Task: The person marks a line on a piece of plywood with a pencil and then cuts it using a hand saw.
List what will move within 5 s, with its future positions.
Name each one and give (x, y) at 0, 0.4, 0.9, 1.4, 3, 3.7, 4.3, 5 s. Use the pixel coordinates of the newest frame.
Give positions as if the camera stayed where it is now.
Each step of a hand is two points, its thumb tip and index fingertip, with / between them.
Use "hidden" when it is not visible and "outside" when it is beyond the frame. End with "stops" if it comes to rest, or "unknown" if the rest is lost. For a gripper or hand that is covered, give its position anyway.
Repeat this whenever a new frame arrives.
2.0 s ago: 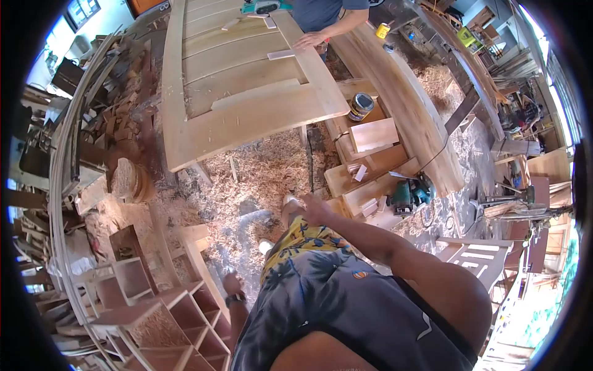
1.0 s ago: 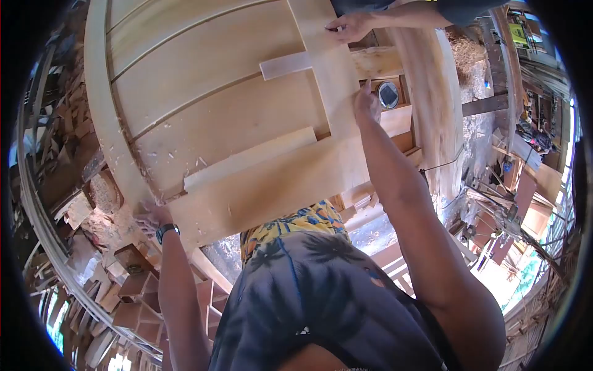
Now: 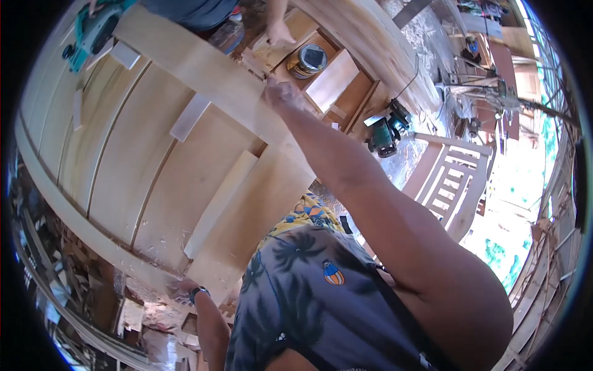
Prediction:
left hand: (168, 283)/(171, 298) (165, 282)/(170, 298) (166, 282)/(168, 299) (173, 276)/(166, 288) (170, 278)/(171, 295) (293, 269)/(294, 270) (293, 279)/(293, 275) (348, 244)/(348, 243)
right hand: (270, 77)/(283, 87) (274, 76)/(281, 88) (276, 80)/(280, 91) (269, 83)/(274, 87) (284, 344)/(248, 330) outside outside outside/(366, 370)

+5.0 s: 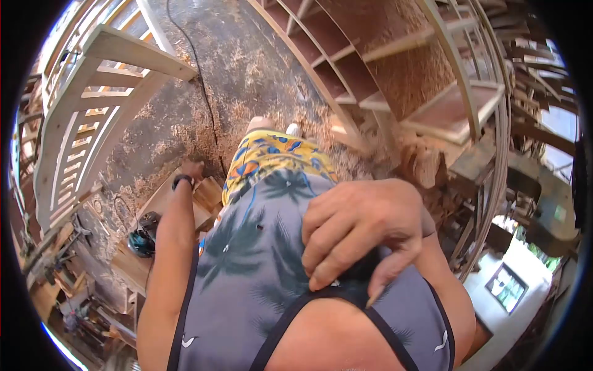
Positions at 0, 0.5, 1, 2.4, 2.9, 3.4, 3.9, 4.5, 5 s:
left hand: (201, 174)/(200, 170) (206, 129)/(205, 131) (160, 24)/(161, 27) (102, 14)/(104, 18) outside unknown
right hand: (375, 298)/(319, 283) outside outside outside outside outside outside unknown

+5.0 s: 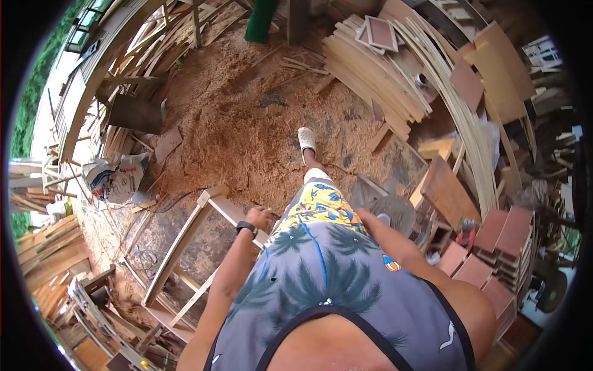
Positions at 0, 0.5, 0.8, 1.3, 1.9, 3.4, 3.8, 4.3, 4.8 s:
small reddish plywood piece: hidden hidden (119, 19) (119, 19) (119, 19) (118, 21) (106, 23) (81, 70) (80, 93)
yellow pencil: hidden hidden hidden hidden (101, 28) (125, 7) (113, 5) (77, 55) (71, 81)
left hand: (269, 212)/(270, 210) (253, 147)/(252, 153) (246, 126)/(246, 132) (227, 103)/(228, 110) (185, 77)/(187, 82) (109, 30)/(109, 35) (102, 32)/(100, 34) (86, 70)/(83, 79) (79, 95)/(78, 104)
right hand: (345, 216)/(345, 217) (355, 107)/(351, 104) (330, 77)/(327, 75) (274, 42)/(273, 45) (153, 11)/(149, 14) (131, 7)/(134, 8) (118, 8)/(118, 11) (82, 55)/(84, 57) (76, 79)/(79, 79)

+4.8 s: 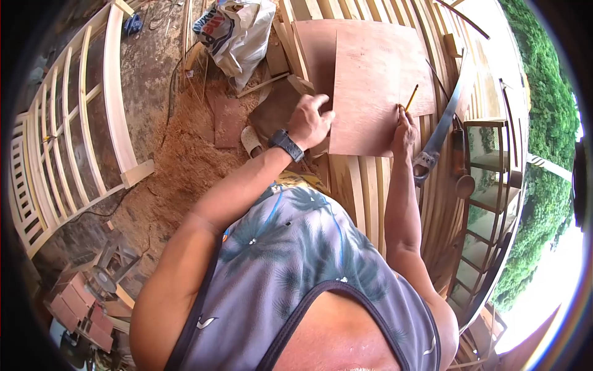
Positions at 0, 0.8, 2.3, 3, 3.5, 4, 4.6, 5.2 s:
small reddish plywood piece: (368, 90) (450, 95) (371, 117) (373, 204) (382, 147) (372, 100) (357, 81) (351, 76)
large reddish plywood sheet: (318, 56) (414, 35) (392, 58) (261, 35) (355, 49) (418, 92) (414, 86) (412, 79)
yellow pencil: (410, 99) (453, 98) (407, 109) (412, 201) (425, 125) (409, 94) (390, 72) (387, 75)
left hand: (331, 113)/(318, 92) (467, 84)/(463, 77) (312, 69)/(311, 69) (188, 124)/(193, 116) (220, 115)/(223, 108) (311, 91)/(304, 80) (311, 78)/(304, 67) (324, 81)/(313, 65)
right hand: (403, 111)/(399, 108) (446, 110)/(440, 110) (399, 115)/(393, 114) (380, 189)/(397, 156) (406, 138)/(412, 114) (404, 103)/(404, 98) (389, 84)/(390, 80) (385, 91)/(385, 84)

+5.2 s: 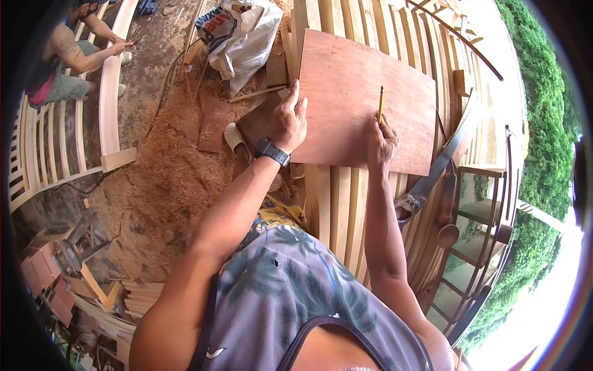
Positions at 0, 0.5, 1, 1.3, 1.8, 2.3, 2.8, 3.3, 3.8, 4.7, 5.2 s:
small reddish plywood piece: (337, 100) (338, 100) (333, 134) (330, 136) (345, 130) (342, 126) (342, 128) (336, 132) (335, 102) (341, 90) (338, 89)
large reddish plywood sheet: (410, 113) (409, 112) (411, 144) (411, 156) (417, 168) (413, 165) (418, 166) (419, 161) (412, 119) (411, 95) (412, 96)
yellow pencil: (380, 105) (382, 105) (368, 117) (369, 121) (371, 129) (367, 137) (366, 137) (364, 132) (363, 133) (384, 120) (386, 84)
left hand: (305, 101)/(296, 80) (304, 98)/(297, 78) (306, 96)/(296, 78) (310, 109)/(294, 78) (304, 161)/(298, 134) (291, 153)/(290, 128) (298, 160)/(296, 133) (300, 162)/(298, 137) (308, 129)/(291, 100) (308, 66)/(301, 45) (307, 67)/(301, 46)
right hand: (376, 122)/(377, 114) (375, 122)/(376, 113) (367, 127)/(370, 117) (375, 130)/(374, 125) (377, 142)/(376, 138) (376, 148)/(375, 139) (375, 147)/(375, 137) (373, 145)/(372, 132) (374, 147)/(375, 131) (383, 130)/(378, 121) (380, 97)/(373, 92)

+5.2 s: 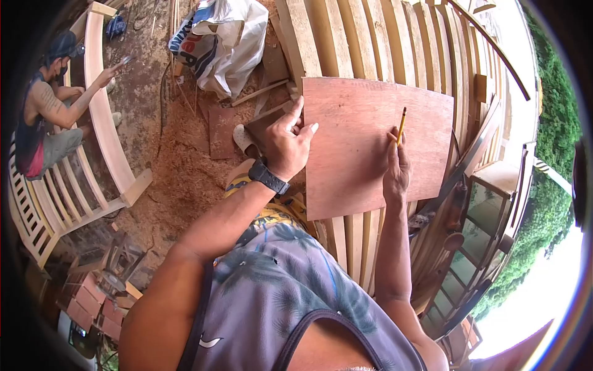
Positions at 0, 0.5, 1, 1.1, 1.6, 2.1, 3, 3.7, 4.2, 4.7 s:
small reddish plywood piece: (348, 147) (350, 146) (345, 149) (342, 154) (341, 168) (345, 163) (343, 179) (351, 174) (356, 166) (370, 164)
large reddish plywood sheet: (428, 141) (428, 141) (425, 146) (425, 149) (424, 142) (427, 139) (424, 151) (424, 151) (417, 130) (417, 130)
yellow pencil: (401, 126) (398, 128) (393, 125) (390, 122) (386, 134) (382, 125) (383, 132) (375, 132) (407, 128) (422, 105)
left hand: (312, 126)/(301, 97) (310, 125)/(300, 98) (315, 127)/(300, 108) (320, 133)/(303, 114) (313, 116)/(292, 99) (316, 127)/(300, 107) (317, 216)/(308, 200) (333, 220)/(325, 199) (361, 188)/(392, 135) (361, 187)/(394, 131)
right hand: (393, 145)/(386, 134) (391, 146)/(384, 135) (387, 143)/(389, 129) (386, 141)/(389, 129) (386, 143)/(388, 131) (383, 143)/(383, 135) (383, 139)/(384, 137) (381, 147)/(385, 143) (403, 143)/(400, 132) (417, 99)/(411, 91)

